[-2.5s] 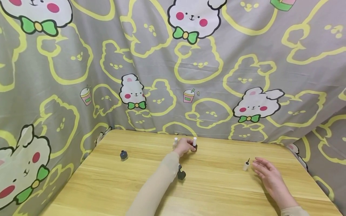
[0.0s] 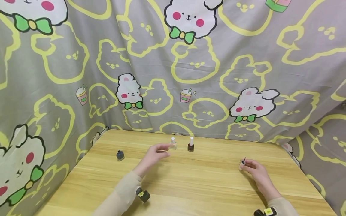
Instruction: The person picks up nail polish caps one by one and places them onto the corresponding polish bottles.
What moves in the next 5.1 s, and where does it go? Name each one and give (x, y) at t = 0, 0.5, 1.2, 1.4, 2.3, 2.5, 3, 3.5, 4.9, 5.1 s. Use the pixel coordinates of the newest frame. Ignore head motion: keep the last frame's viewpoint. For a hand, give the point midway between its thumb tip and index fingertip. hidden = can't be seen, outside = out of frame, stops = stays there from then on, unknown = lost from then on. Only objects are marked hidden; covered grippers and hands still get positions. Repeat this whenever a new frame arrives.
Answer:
dark blue nail polish bottle: (120, 155) (120, 155) (120, 155) (120, 155) (120, 155) (120, 155) (120, 155) (120, 155) (129, 150) (131, 149)
white nail polish cap with brush: (242, 164) (242, 164) (242, 163) (242, 163) (243, 162) (244, 160) (242, 160) (238, 160) (229, 165) (228, 165)
left hand: (170, 151) (157, 153) (142, 154) (138, 153) (124, 160) (121, 161) (117, 159) (118, 156) (128, 153) (130, 151)
right hand: (243, 165) (243, 164) (241, 163) (242, 163) (242, 162) (244, 161) (242, 159) (237, 161) (228, 166) (227, 166)

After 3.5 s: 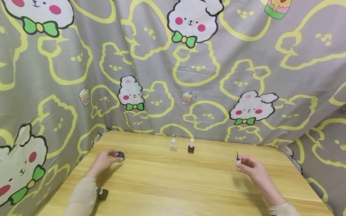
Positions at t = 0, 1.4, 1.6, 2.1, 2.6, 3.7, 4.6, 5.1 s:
dark blue nail polish bottle: (121, 156) (130, 151) (132, 150) (141, 149) (154, 149) (174, 152) (185, 162) (189, 167)
white nail polish cap with brush: (238, 162) (230, 166) (228, 166) (224, 163) (221, 162) (216, 159) (214, 162) (211, 164)
left hand: (119, 157) (129, 154) (131, 152) (141, 152) (154, 151) (176, 155) (187, 166) (191, 170)
right hand: (237, 163) (228, 167) (227, 168) (223, 166) (220, 164) (215, 161) (211, 163) (208, 166)

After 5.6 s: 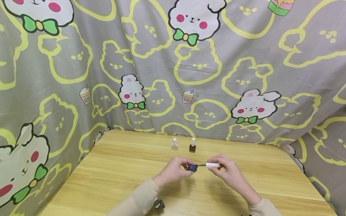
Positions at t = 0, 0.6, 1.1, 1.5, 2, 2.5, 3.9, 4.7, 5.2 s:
dark blue nail polish bottle: (192, 168) (194, 171) (196, 175) (196, 176) (197, 175) (197, 173) (198, 173) (199, 176) (200, 177)
white nail polish cap with brush: (212, 165) (210, 168) (206, 172) (206, 174) (205, 171) (204, 166) (204, 166) (204, 169) (206, 170)
left hand: (195, 172) (197, 175) (199, 179) (199, 180) (200, 179) (200, 176) (201, 176) (202, 179) (204, 181)
right hand: (208, 167) (206, 170) (203, 175) (202, 177) (203, 170) (206, 163) (207, 163) (205, 168) (208, 171)

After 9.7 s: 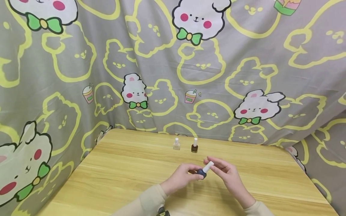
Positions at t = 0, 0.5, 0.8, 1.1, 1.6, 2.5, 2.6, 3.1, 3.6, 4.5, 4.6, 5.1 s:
right hand: (210, 163) (210, 167) (211, 169) (211, 170) (210, 164) (210, 169) (211, 170) (210, 167) (210, 164) (211, 169) (211, 170) (211, 165)

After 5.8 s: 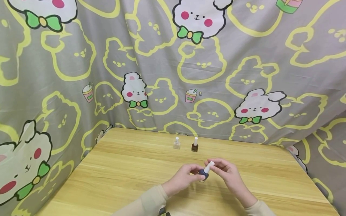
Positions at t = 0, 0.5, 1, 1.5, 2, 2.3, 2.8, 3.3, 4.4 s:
dark blue nail polish bottle: (203, 174) (205, 177) (204, 175) (203, 173) (204, 176) (204, 176) (203, 178) (202, 175) (181, 153)
white nail polish cap with brush: (209, 167) (210, 171) (209, 168) (208, 166) (209, 168) (209, 170) (208, 171) (206, 169) (183, 147)
left hand: (207, 175) (207, 181) (207, 177) (206, 175) (207, 178) (206, 180) (205, 182) (205, 178) (183, 155)
right hand: (210, 166) (212, 171) (210, 166) (210, 163) (211, 168) (211, 169) (210, 171) (209, 168) (225, 156)

